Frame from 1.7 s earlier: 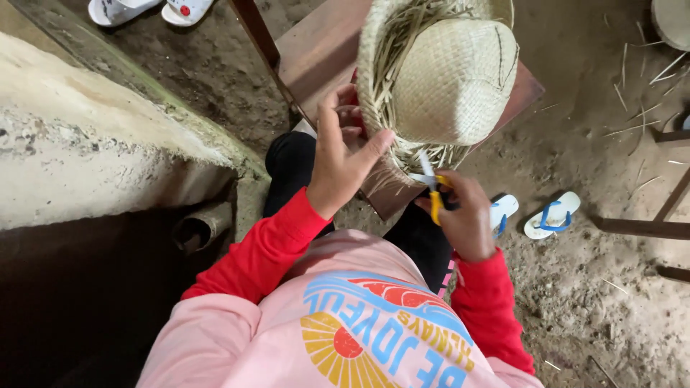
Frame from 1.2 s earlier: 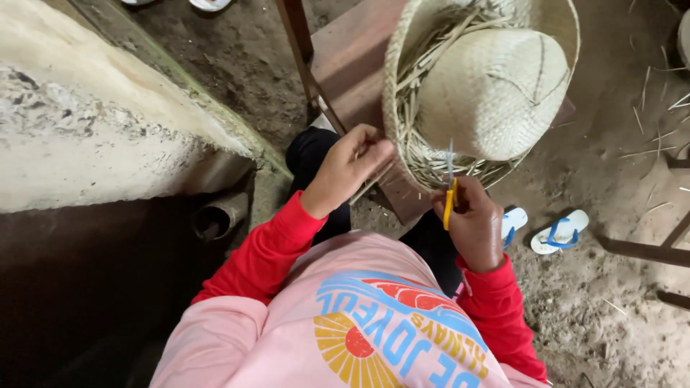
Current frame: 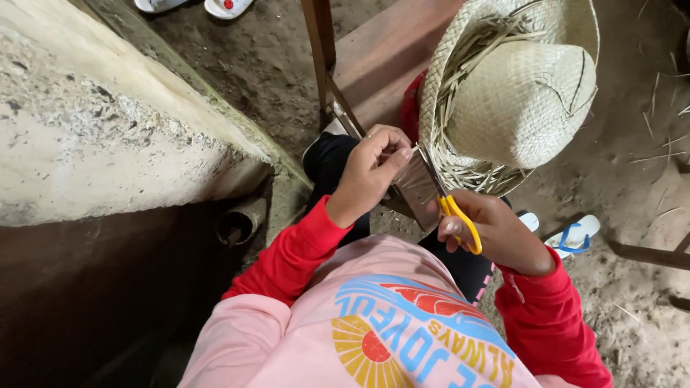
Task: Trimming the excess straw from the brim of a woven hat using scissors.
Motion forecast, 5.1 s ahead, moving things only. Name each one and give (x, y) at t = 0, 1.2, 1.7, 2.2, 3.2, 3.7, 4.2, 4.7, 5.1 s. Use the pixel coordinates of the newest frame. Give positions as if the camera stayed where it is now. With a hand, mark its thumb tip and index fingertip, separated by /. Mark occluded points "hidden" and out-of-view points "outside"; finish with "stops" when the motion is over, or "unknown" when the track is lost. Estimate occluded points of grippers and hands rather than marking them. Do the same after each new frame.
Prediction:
yellow-handled scissors: (447, 204) (450, 201) (462, 207) (465, 218) (466, 227) (461, 209) (458, 205) (467, 215) (511, 227)
bunch of straw clippings: hidden (410, 158) (400, 150) (403, 168) (400, 163) (403, 169) (404, 160) (408, 146) (486, 70)
left hand: (410, 151)/(408, 155) (404, 154)/(402, 167) (402, 152)/(401, 159) (418, 167)/(414, 175) (420, 166)/(420, 165) (421, 169)/(420, 167) (427, 164)/(428, 161) (418, 146)/(424, 168) (479, 100)/(499, 57)
right hand: (437, 227)/(433, 225) (441, 220)/(439, 220) (456, 231)/(451, 224) (457, 240)/(454, 236) (466, 250)/(457, 242) (456, 232)/(451, 227) (449, 229)/(446, 224) (457, 240)/(457, 233) (494, 257)/(494, 237)

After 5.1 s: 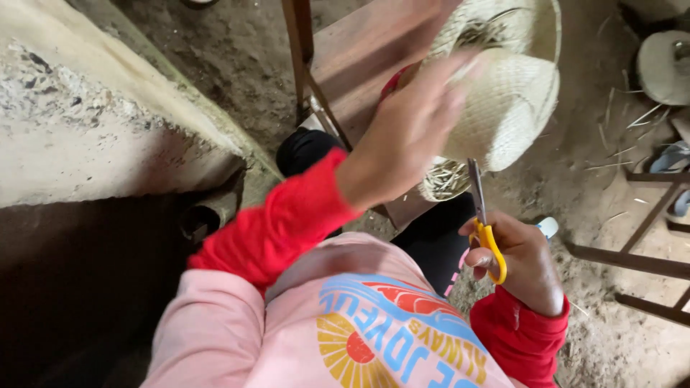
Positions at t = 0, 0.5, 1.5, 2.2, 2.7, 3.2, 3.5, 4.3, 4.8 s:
yellow-handled scissors: (483, 226) (464, 240) (428, 205) (440, 228) (431, 209) (443, 234) (436, 219) (448, 233) (434, 220)
bunch of straw clippings: hidden hidden hidden (392, 176) (383, 173) (385, 174) (376, 175) (385, 181) (379, 185)
left hand: (458, 97)/(479, 56) (417, 111)/(424, 99) (400, 171)/(398, 173) (397, 178)/(399, 177) (393, 179)/(396, 177) (391, 174)/(390, 168) (393, 177)/(388, 173) (400, 184)/(400, 176) (394, 184)/(397, 185)
right hand: (466, 254)/(466, 235) (458, 269)/(449, 248) (416, 229)/(418, 217) (432, 256)/(430, 241) (423, 233)/(422, 223) (436, 261)/(434, 247) (428, 246)/(432, 233) (441, 262)/(439, 246) (425, 243)/(425, 233)

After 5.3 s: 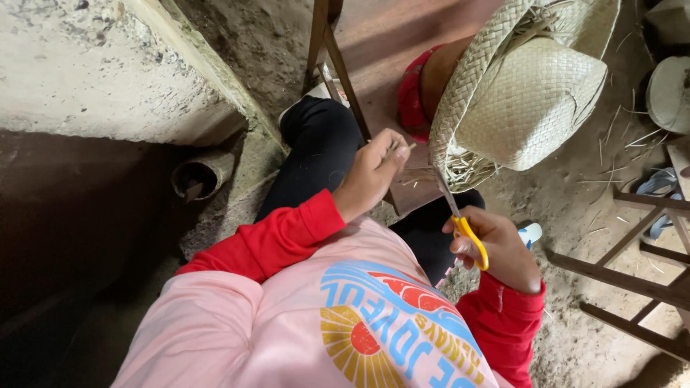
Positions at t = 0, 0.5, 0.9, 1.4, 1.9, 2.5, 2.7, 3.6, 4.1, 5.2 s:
yellow-handled scissors: (460, 222) (454, 228) (453, 218) (450, 209) (495, 233) (492, 241) (474, 235) (446, 206) (442, 185) (446, 206)
bunch of straw clippings: (403, 149) (405, 141) (405, 140) (411, 155) (659, 61) hidden hidden hidden hidden hidden
left hand: (403, 146)/(407, 154) (402, 140)/(403, 143) (406, 145)/(407, 153) (415, 155)/(416, 158) (648, 58)/(628, 69) (507, 117)/(493, 128) (416, 154)/(411, 152) (415, 141)/(417, 144) (415, 144)/(415, 148) (406, 141)/(413, 145)
right hand: (449, 247)/(447, 235) (445, 248)/(440, 236) (438, 239)/(437, 224) (437, 232)/(436, 217) (481, 257)/(476, 241) (478, 262)/(474, 247) (463, 257)/(456, 240) (439, 239)/(427, 210) (433, 208)/(426, 192) (432, 227)/(428, 213)

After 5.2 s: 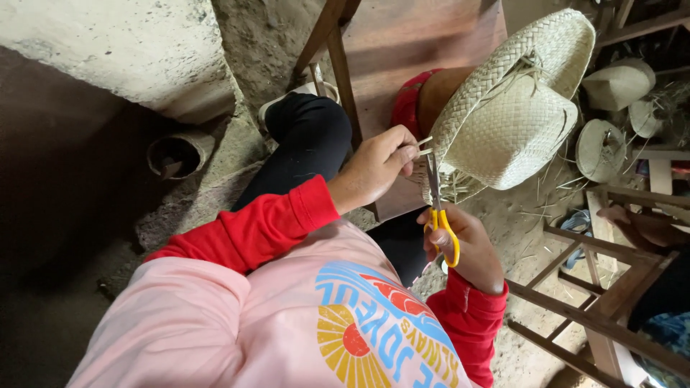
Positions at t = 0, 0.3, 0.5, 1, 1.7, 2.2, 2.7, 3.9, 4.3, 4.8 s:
yellow-handled scissors: (439, 214) (440, 199) (439, 198) (452, 219) (440, 201) (446, 206) (440, 227) (446, 227) (438, 225) (435, 208)
bunch of straw clippings: (423, 145) (425, 148) (424, 147) (408, 145) (409, 145) (409, 131) (405, 143) stops
left hand: (412, 149)/(417, 154) (415, 151)/(417, 158) (416, 150)/(417, 159) (421, 165)/(416, 154) (420, 159)/(419, 161) (409, 147)/(407, 146) (418, 162)/(414, 164) (414, 159)/(409, 164) (417, 165)/(418, 168) (415, 167)/(415, 172)
right hand: (426, 233)/(419, 220) (431, 216)/(421, 207) (427, 214)/(421, 205) (439, 240)/(434, 227) (430, 219)/(420, 208) (432, 221)/(430, 213) (430, 250)/(425, 232) (439, 250)/(430, 232) (428, 246)/(423, 231) (425, 228)/(420, 216)

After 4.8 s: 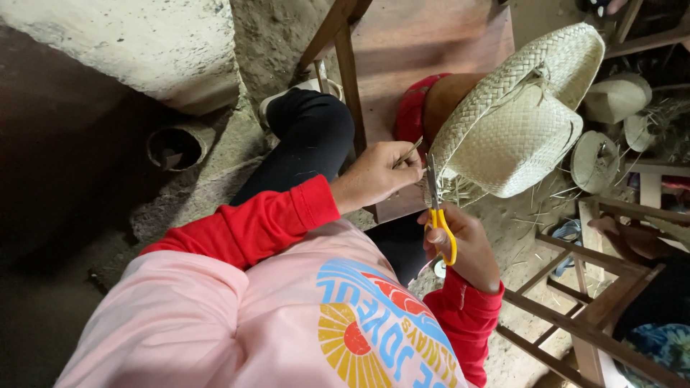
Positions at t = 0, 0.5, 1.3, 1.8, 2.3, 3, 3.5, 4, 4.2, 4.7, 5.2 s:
yellow-handled scissors: (437, 213) (449, 219) (434, 224) (435, 212) (451, 234) (433, 223) (444, 222) (441, 240) (437, 242) (431, 217) (435, 217)
bunch of straw clippings: (410, 152) (407, 138) (408, 160) (407, 158) (397, 144) (406, 161) (397, 142) (405, 162) stops
left hand: (419, 172)/(419, 176) (407, 153)/(404, 156) (418, 174)/(414, 180) (419, 171)/(413, 178) (404, 152)/(399, 161) (422, 178)/(415, 181) (403, 151)/(398, 166) (421, 180)/(411, 177) (416, 179)/(411, 179) (414, 177)/(413, 179) (413, 172)/(411, 176)
right hand: (426, 233)/(421, 220) (434, 237)/(432, 226) (422, 246)/(419, 230) (420, 229)/(420, 218) (441, 254)/(433, 240) (422, 245)/(419, 230) (431, 242)/(428, 229) (432, 261)/(426, 248) (427, 265)/(421, 246) (419, 235)/(416, 219) (420, 232)/(421, 223)

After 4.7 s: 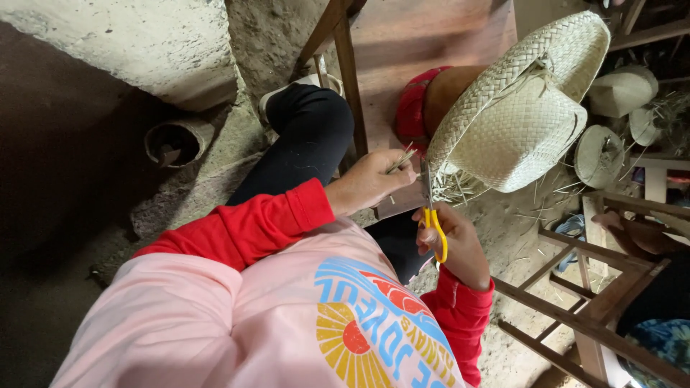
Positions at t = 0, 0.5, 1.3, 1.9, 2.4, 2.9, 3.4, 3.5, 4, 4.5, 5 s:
yellow-handled scissors: (430, 214) (434, 214) (435, 239) (430, 215) (432, 213) (451, 249) (454, 252) (445, 250) (425, 227) (425, 211) (437, 232)
left hand: (413, 174)/(412, 175) (412, 168)/(410, 172) (416, 177)/(412, 178) (413, 174)/(409, 177) (412, 169)/(413, 176) (578, 90)/(643, 28) (435, 138)/(430, 137) (416, 181)/(411, 162) (415, 182)/(415, 179) (409, 179)/(412, 177) (402, 179)/(404, 163)
right hand: (418, 232)/(415, 216) (419, 229)/(420, 220) (424, 261)/(420, 242) (417, 234)/(415, 218) (416, 229)/(419, 220) (437, 264)/(436, 260) (441, 274)/(435, 258) (431, 274)/(425, 246) (411, 247)/(410, 226) (410, 226)/(410, 211) (423, 250)/(421, 234)

